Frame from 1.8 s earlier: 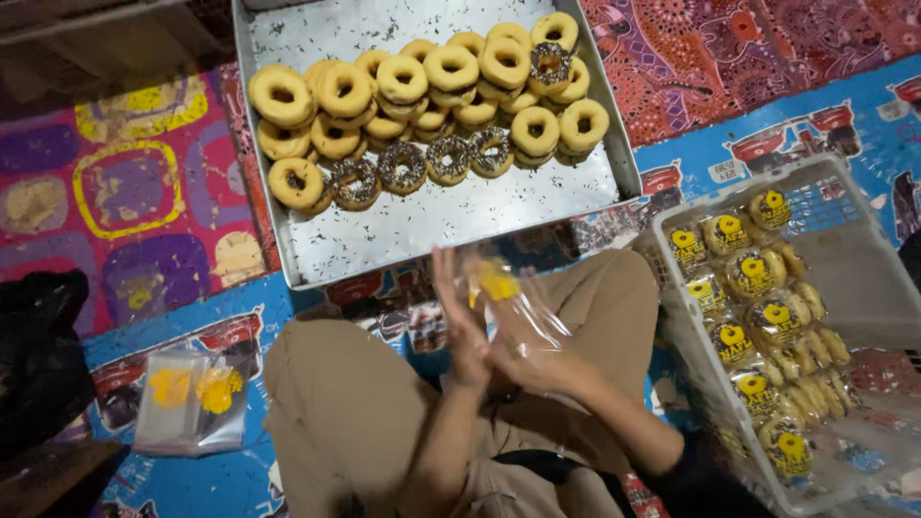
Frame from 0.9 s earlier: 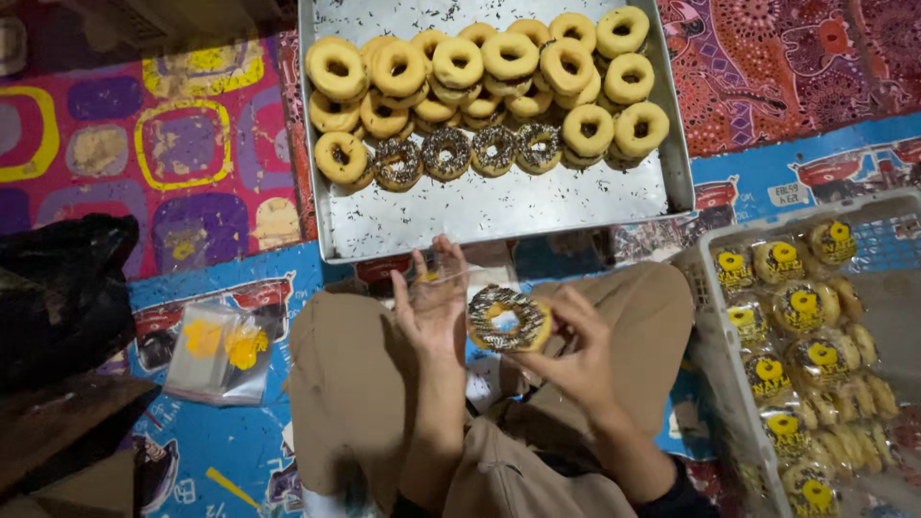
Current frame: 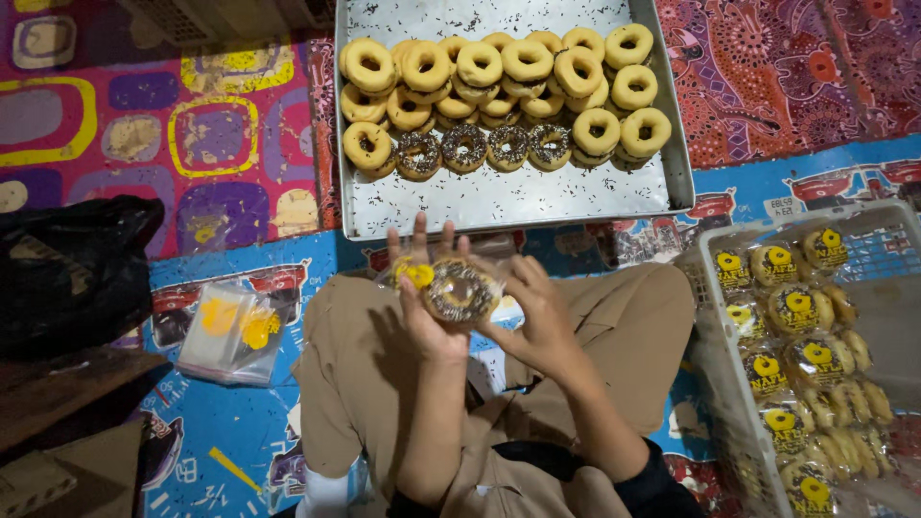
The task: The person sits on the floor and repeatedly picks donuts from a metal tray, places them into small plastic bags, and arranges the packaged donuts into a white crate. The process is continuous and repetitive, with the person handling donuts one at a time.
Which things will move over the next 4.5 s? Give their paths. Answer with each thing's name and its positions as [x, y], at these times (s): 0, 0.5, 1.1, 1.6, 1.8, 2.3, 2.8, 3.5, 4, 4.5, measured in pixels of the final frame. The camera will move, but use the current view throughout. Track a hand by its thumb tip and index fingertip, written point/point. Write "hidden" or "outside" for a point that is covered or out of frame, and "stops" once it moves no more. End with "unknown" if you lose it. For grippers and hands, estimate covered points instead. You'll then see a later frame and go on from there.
chocolate sprinkle donut: [458, 292] [456, 276] [547, 294] [485, 301] [457, 310] [403, 314] [445, 264] stops
clear bag with yellow logo: [435, 281] [453, 278] [541, 298] [481, 300] [457, 307] [403, 315] [445, 264] stops
chocolate sprinkle donut: [596, 131] [596, 131] [596, 131] [596, 131] [596, 131] [596, 131] [596, 131] [609, 125] [519, 260] [445, 287]
clear bag with yellow logo: [516, 266] [516, 266] [516, 266] [516, 266] [516, 266] [499, 281] [490, 276] [416, 251] [426, 256] [442, 277]
left hand: [404, 275]/[393, 228] [457, 285]/[460, 243] [518, 331]/[512, 321] [455, 290]/[454, 278] [429, 257]/[428, 262] [380, 319]/[375, 325] [482, 280]/[470, 272] [375, 249]/[395, 236] [382, 253]/[404, 236] [402, 268]/[407, 233]
right hand: [478, 321]/[477, 266] [501, 319]/[509, 282] [545, 324]/[540, 302] [587, 300]/[582, 269] [493, 319]/[484, 282] [467, 302]/[465, 304] [503, 300]/[501, 290] [581, 133]/[621, 138] [525, 268]/[543, 228] [468, 323]/[468, 265]

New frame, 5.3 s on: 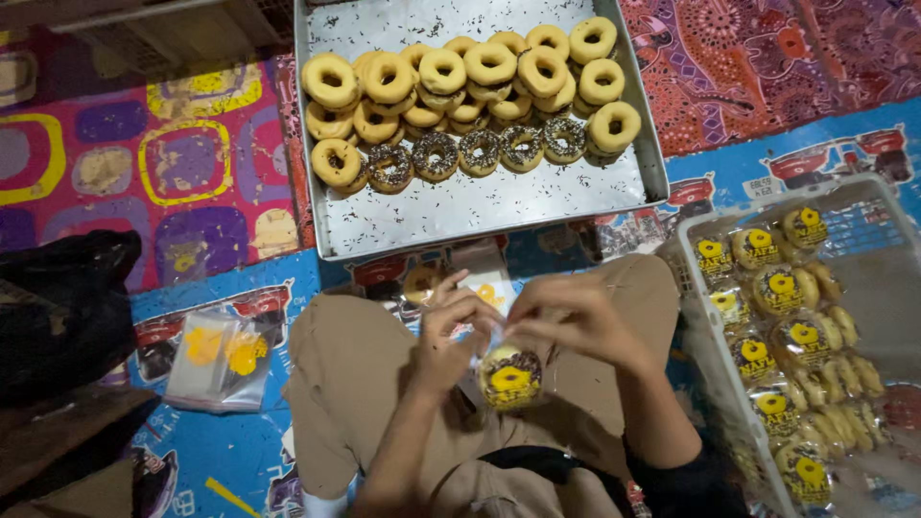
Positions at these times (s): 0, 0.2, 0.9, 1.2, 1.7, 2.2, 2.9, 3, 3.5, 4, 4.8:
chocolate sprinkle donut: [511, 374] [511, 308] [415, 346] [378, 350] [420, 284] stops
clear bag with yellow logo: [509, 368] [512, 309] [413, 336] [377, 348] [419, 283] stops
chocolate sprinkle donut: [614, 127] [614, 127] [614, 127] [614, 127] [614, 127] [614, 127] [614, 127] [614, 127] [614, 127] [610, 134] [440, 292]
clear bag with yellow logo: [485, 281] [485, 281] [485, 281] [485, 281] [480, 299] [506, 283] [521, 325] [522, 321] [551, 268] [394, 268] [428, 289]
left hand: [493, 322]/[498, 317] [506, 341]/[496, 329] [381, 289]/[383, 293] [356, 351]/[351, 357] [405, 289]/[394, 292] [503, 292]/[507, 288] [477, 266]/[469, 270] [476, 265]/[467, 267] [577, 323]/[582, 300] [351, 271]/[368, 262] [377, 284]/[394, 251]
right hand: [515, 331]/[513, 319] [540, 321]/[533, 305] [474, 331]/[458, 297] [403, 346]/[405, 354] [460, 265]/[457, 245] [510, 314]/[507, 307] [535, 321]/[526, 308] [536, 320]/[526, 307] [547, 314]/[545, 282] [586, 173]/[577, 133] [457, 314]/[474, 274]

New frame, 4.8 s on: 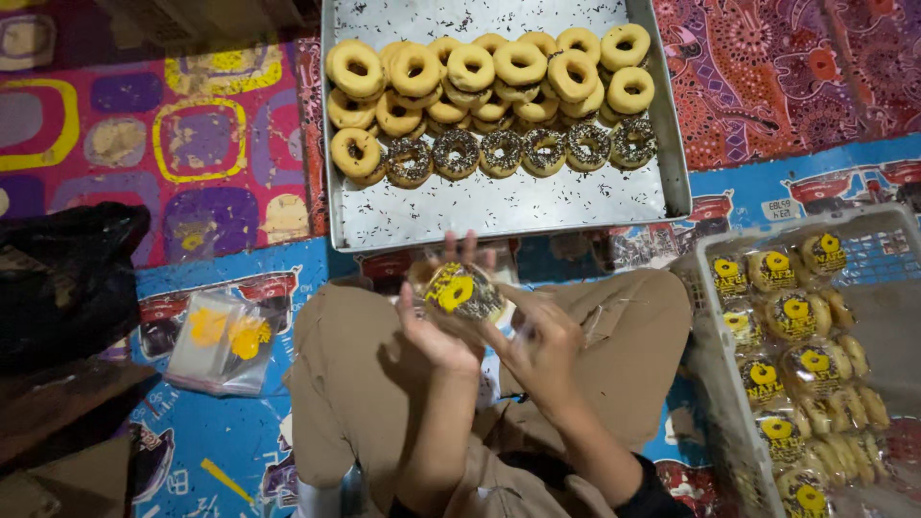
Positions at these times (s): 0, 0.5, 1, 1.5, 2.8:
chocolate sprinkle donut: [468, 295] [464, 317] [459, 343] [422, 352] [439, 276]
clear bag with yellow logo: [456, 291] [483, 372] [469, 349] [433, 356] [439, 269]
left hand: [405, 283]/[423, 250] [465, 318]/[443, 301] [484, 377]/[483, 377] [424, 361]/[416, 358] [429, 283]/[414, 275]
right hand: [483, 318]/[503, 278] [493, 358]/[486, 349] [503, 378]/[496, 356] [538, 345]/[520, 322] [497, 289]/[496, 283]

